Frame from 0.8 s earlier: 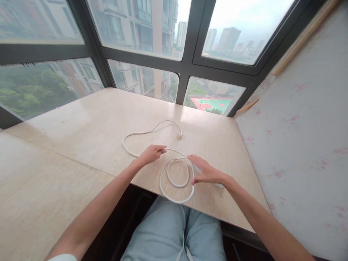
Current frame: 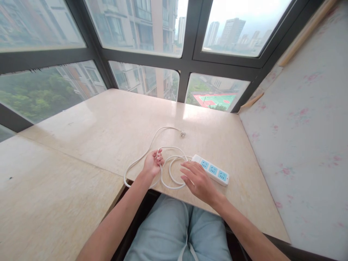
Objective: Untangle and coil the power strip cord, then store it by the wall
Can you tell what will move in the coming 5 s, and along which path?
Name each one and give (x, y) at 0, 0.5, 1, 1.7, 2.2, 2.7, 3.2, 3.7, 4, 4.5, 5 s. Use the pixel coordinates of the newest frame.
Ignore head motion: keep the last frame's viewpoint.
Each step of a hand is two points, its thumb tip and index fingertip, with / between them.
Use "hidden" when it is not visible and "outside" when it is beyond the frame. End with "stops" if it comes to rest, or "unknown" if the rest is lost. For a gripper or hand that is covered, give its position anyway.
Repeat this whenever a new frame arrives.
white power strip with blue sockets and cord: (210, 170) (211, 170) (210, 171) (208, 173) (202, 181) (202, 189) (208, 194) (214, 193) (213, 187) (214, 181) (211, 171)
left hand: (160, 151)/(160, 150) (159, 154)/(159, 148) (143, 156)/(143, 151) (134, 148)/(135, 140) (114, 141)/(116, 137) (118, 166)/(120, 145) (117, 158)/(109, 160) (94, 153)/(70, 173) (132, 196)/(136, 202) (180, 181)/(176, 170) (180, 190)/(180, 186)
right hand: (184, 177)/(177, 172) (163, 211)/(158, 195) (156, 178)/(154, 170) (151, 157)/(150, 152) (127, 185)/(123, 181) (116, 212)/(126, 185) (103, 209)/(120, 170) (149, 236)/(140, 247) outside outside (320, 154)/(302, 161)

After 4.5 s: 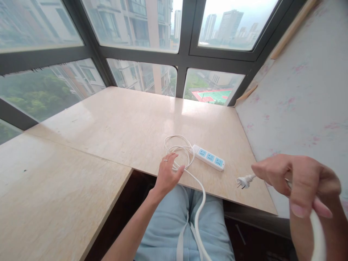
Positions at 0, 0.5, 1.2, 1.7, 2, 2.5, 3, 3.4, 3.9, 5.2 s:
white power strip with blue sockets and cord: (209, 157) (208, 156) (208, 156) (206, 156) (206, 155) (207, 156) (209, 158) (203, 152) (196, 147) (193, 143)
left hand: (181, 166)/(177, 157) (181, 175)/(181, 172) (179, 178)/(182, 173) (200, 164)/(192, 155) (174, 150)/(171, 141) (176, 150)/(168, 136) (173, 152)/(170, 137) (170, 148)/(166, 133) (166, 146)/(161, 133) (169, 138)/(171, 135)
right hand: (317, 198)/(288, 209) (297, 133)/(284, 140) (237, 104)/(239, 105) (205, 98)/(201, 100) (197, 105)/(190, 111) (181, 150)/(192, 143) (188, 154)/(187, 144) (190, 156)/(189, 147) (191, 154)/(189, 139) (191, 154)/(188, 137)

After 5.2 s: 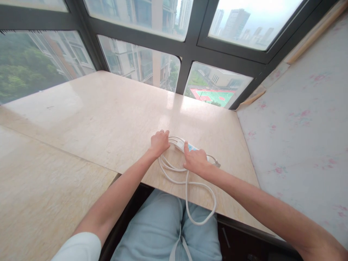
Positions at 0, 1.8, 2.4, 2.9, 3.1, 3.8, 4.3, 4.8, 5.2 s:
white power strip with blue sockets and cord: (191, 149) (185, 147) (185, 147) (185, 146) (183, 147) (191, 155) stops
right hand: (188, 161)/(186, 141) (193, 170)/(194, 147) (184, 161)/(188, 149) (227, 147)/(224, 149) (240, 141)/(238, 140) (227, 115)/(228, 107) (178, 109)/(177, 105) (135, 132)/(131, 131) (161, 148)/(158, 135)

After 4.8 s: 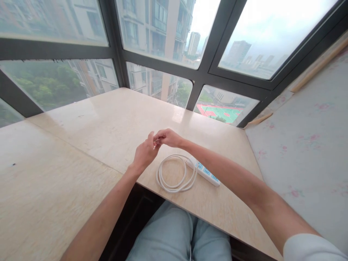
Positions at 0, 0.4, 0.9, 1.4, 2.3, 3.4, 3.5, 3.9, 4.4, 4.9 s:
white power strip with blue sockets and cord: (205, 171) (204, 171) (200, 170) (212, 180) (214, 181) (214, 180) (214, 180) (210, 179) (211, 177) (215, 172)
left hand: (160, 143)/(155, 134) (140, 144)/(145, 145) (144, 163)/(147, 163) (166, 166)/(162, 160) (177, 177)/(173, 177) (198, 174)/(196, 164) (196, 173)/(195, 166) (201, 167)/(199, 166) (184, 151)/(180, 143) (184, 156)/(181, 149)
right hand: (155, 143)/(152, 141) (174, 159)/(172, 147) (185, 157)/(184, 157) (200, 154)/(198, 153) (201, 154)/(199, 148) (203, 155)/(201, 151) (203, 161)/(202, 153) (205, 165)/(207, 156) (206, 162)/(208, 154) (206, 160)/(205, 149)

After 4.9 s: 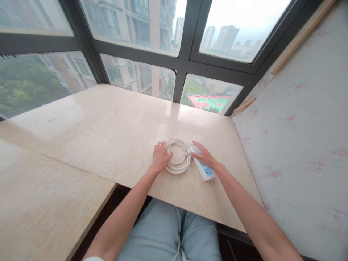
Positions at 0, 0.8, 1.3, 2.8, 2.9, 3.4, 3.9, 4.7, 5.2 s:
white power strip with blue sockets and cord: (201, 164) (203, 159) (202, 158) (200, 142) (200, 142) (199, 142) (199, 142) stops
left hand: (169, 151)/(167, 145) (168, 146)/(167, 140) (167, 143)/(168, 141) (178, 143)/(178, 137) (176, 146)/(175, 137) (171, 152)/(170, 142) (172, 154)/(171, 141) (173, 156)/(173, 146) (191, 181)/(191, 168)
right hand: (192, 152)/(191, 141) (185, 159)/(185, 144) (173, 168)/(170, 157) (177, 171)/(177, 164) (186, 166)/(188, 157) (191, 155)/(188, 151) (185, 160)/(193, 147) (191, 158)/(194, 147) (202, 147)/(201, 139)

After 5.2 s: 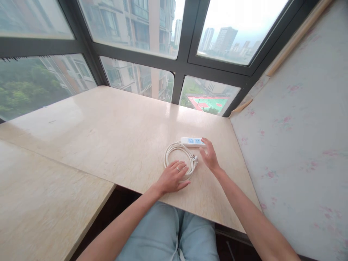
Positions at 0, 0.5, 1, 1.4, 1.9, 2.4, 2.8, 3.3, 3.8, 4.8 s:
white power strip with blue sockets and cord: (195, 142) (196, 142) (196, 142) (203, 151) (203, 155) (200, 163) (202, 164) (223, 157) (229, 147) (232, 143)
left hand: (189, 182)/(189, 169) (188, 181)/(192, 170) (186, 179)/(190, 171) (181, 176)/(184, 174) (170, 164)/(172, 167) (180, 172)/(185, 161) (187, 163)/(189, 157) (212, 153)/(212, 152) (222, 142)/(221, 140) (221, 144)/(224, 138)
right hand: (199, 149)/(199, 140) (181, 149)/(186, 139) (181, 150)/(185, 138) (191, 150)/(194, 141) (192, 149)/(200, 145) (192, 148)/(199, 144) (196, 148)/(200, 146) (220, 142)/(223, 142) (225, 133)/(226, 131) (228, 147)/(232, 140)

